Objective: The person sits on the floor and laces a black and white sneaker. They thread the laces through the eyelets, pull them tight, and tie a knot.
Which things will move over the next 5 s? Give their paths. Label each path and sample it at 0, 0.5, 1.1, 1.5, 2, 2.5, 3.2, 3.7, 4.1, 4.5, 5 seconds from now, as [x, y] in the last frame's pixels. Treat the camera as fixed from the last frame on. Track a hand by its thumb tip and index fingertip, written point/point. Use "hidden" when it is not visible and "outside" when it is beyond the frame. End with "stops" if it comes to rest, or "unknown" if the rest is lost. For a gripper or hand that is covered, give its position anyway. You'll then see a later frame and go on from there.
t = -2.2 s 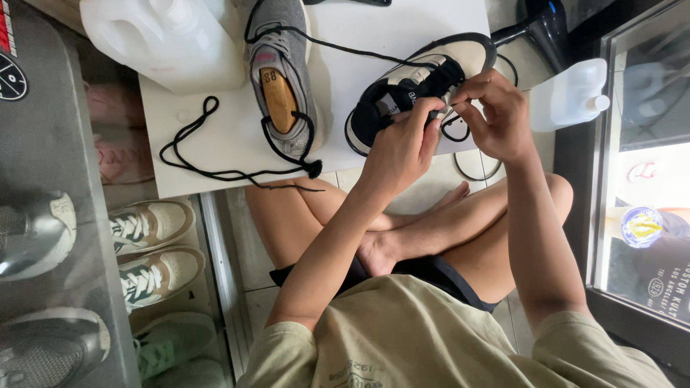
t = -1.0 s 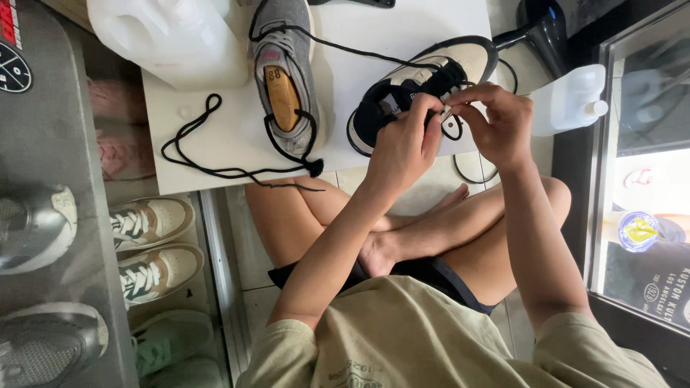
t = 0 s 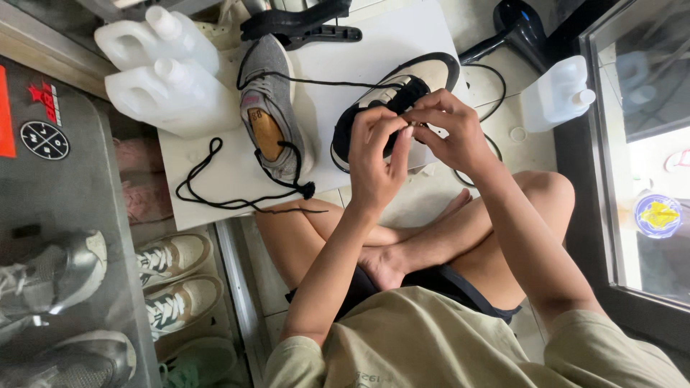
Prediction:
black and white sneaker: [397, 102] [401, 106] [402, 88] [389, 86] [360, 39] [372, 62] [377, 82] [393, 108] [382, 100] [378, 101] [375, 118]
black shoelace: [410, 121] [415, 129] [419, 105] [409, 142] [433, 138] [371, 107] [407, 88] [514, 77] [509, 95] [541, 73] [537, 76]
left hand: [407, 130]/[407, 127] [386, 180]/[367, 138] [376, 73]/[380, 83] [374, 62]/[400, 77] [320, 75]/[338, 52] [304, 133]/[335, 68] [380, 141]/[384, 115] [385, 126]/[372, 124] [372, 75]/[356, 101] [371, 85]/[370, 79] [380, 110]/[375, 102]
right hand: [409, 124]/[405, 118] [414, 127]/[411, 122] [422, 104]/[420, 106] [401, 139]/[395, 142] [458, 122]/[446, 138] [457, 102]/[457, 83] [427, 88]/[420, 102] [584, 32]/[567, 44] [629, 43]/[616, 52] outside outside

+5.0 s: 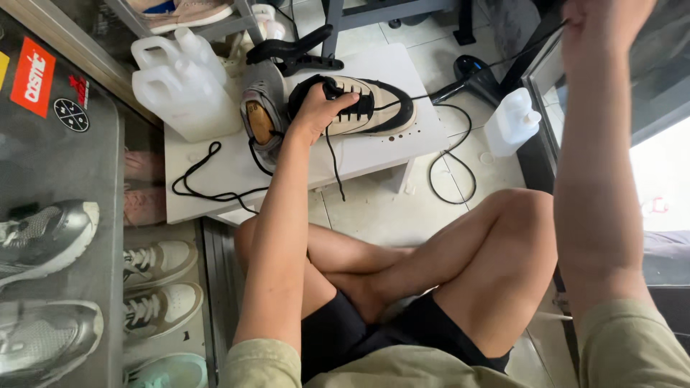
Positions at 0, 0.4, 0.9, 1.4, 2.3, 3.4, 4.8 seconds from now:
black and white sneaker: [354, 105] [357, 95] [353, 89] [351, 87] [353, 89] stops
black shoelace: [480, 71] [377, 57] [382, 64] [382, 78] [370, 75] [357, 73] [355, 76]
left hand: [357, 94]/[353, 93] [362, 72]/[360, 69] [363, 63]/[350, 80] [363, 61]/[340, 80] [361, 59]/[344, 79] [335, 58]/[338, 79] [339, 61]/[339, 82]
right hand: outside [370, 48]/[371, 62] [377, 54]/[374, 61] [378, 75]/[378, 75] [371, 75]/[368, 74] [362, 73]/[354, 61] [360, 78]/[358, 72]

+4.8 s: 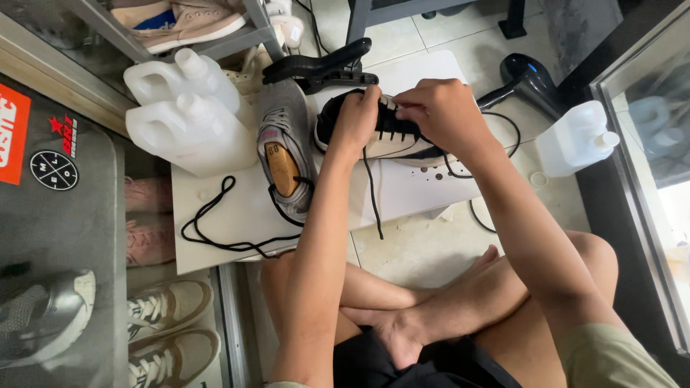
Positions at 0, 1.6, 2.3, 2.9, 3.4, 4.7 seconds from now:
black shoelace: [396, 107] hidden [381, 78] [398, 82] [406, 84] [490, 66]
left hand: [375, 89]/[375, 114] [370, 90]/[356, 111] [373, 91]/[360, 107] [386, 97]/[379, 107] [390, 110]/[384, 120] [388, 97]/[394, 107]

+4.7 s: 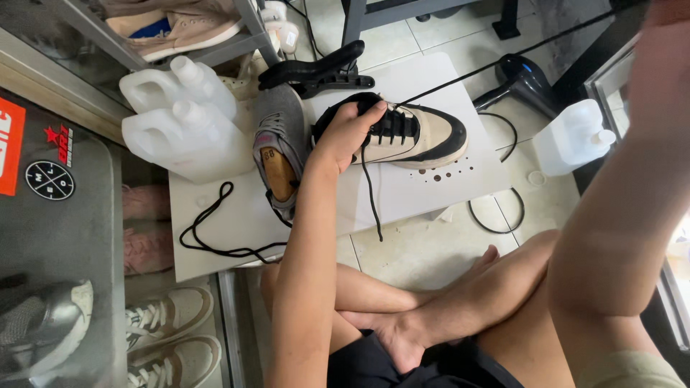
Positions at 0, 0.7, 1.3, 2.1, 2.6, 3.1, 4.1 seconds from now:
black shoelace: [485, 68] [421, 121] [410, 143] [406, 136] [405, 145] [402, 147] [388, 149]
left hand: [384, 102]/[391, 111] [401, 115]/[391, 117] [390, 114]/[380, 117] [386, 125]/[356, 106] [382, 142]/[369, 101] [382, 142]/[369, 100] [372, 122]/[364, 105]
right hand: outside/[666, 31] [422, 118]/[418, 117] [411, 138]/[406, 135] [408, 134]/[408, 134] [409, 140]/[406, 141] [403, 144]/[402, 144] [389, 146]/[390, 143]

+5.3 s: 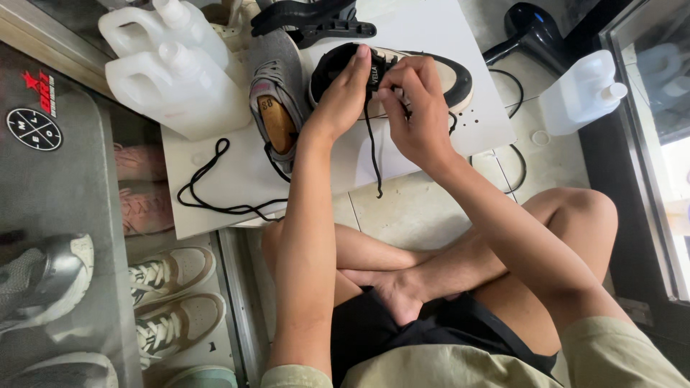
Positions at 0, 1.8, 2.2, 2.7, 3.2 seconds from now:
black shoelace: [383, 93] [445, 97] [398, 109] [385, 108] [384, 100]
left hand: [364, 47]/[368, 47] [373, 68]/[380, 65] [374, 66]/[380, 56] [372, 68]/[382, 59] [371, 68]/[379, 69]
right hand: [386, 90]/[384, 90] [414, 23]/[422, 34] [397, 91]/[391, 93] [395, 96]/[397, 101] [389, 82]/[390, 90]

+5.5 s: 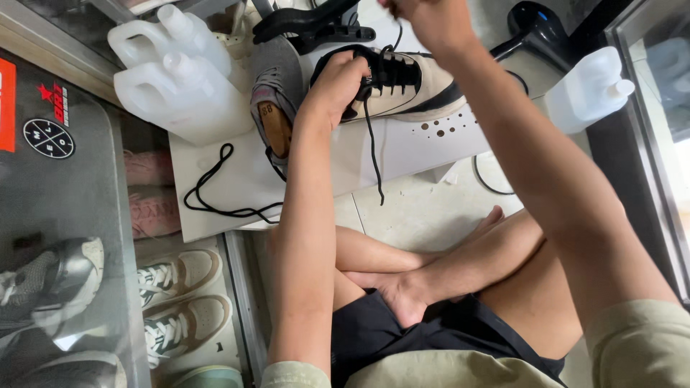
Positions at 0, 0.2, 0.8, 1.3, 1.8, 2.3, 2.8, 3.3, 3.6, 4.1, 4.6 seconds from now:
black and white sneaker: [388, 84] [386, 81] [396, 78] [405, 80] [403, 82] [400, 80] stops
black shoelace: [396, 41] [394, 44] [397, 41] [415, 45] [414, 45] [395, 54] stops
left hand: [362, 72]/[350, 71] [376, 60]/[375, 67] [384, 39]/[384, 63] [387, 98]/[398, 66] [378, 117]/[397, 60] [387, 47]/[382, 74] [382, 47]/[365, 78] [382, 46]/[370, 80] [382, 48]/[368, 79] [383, 47]/[377, 78] [383, 47]/[379, 78]
right hand: [399, 2]/[389, 3] [391, 10]/[393, 22] [400, 35]/[398, 40] [427, 20]/[430, 48] [423, 25]/[432, 46] [403, 54]/[399, 57] [402, 60]/[396, 60] stops

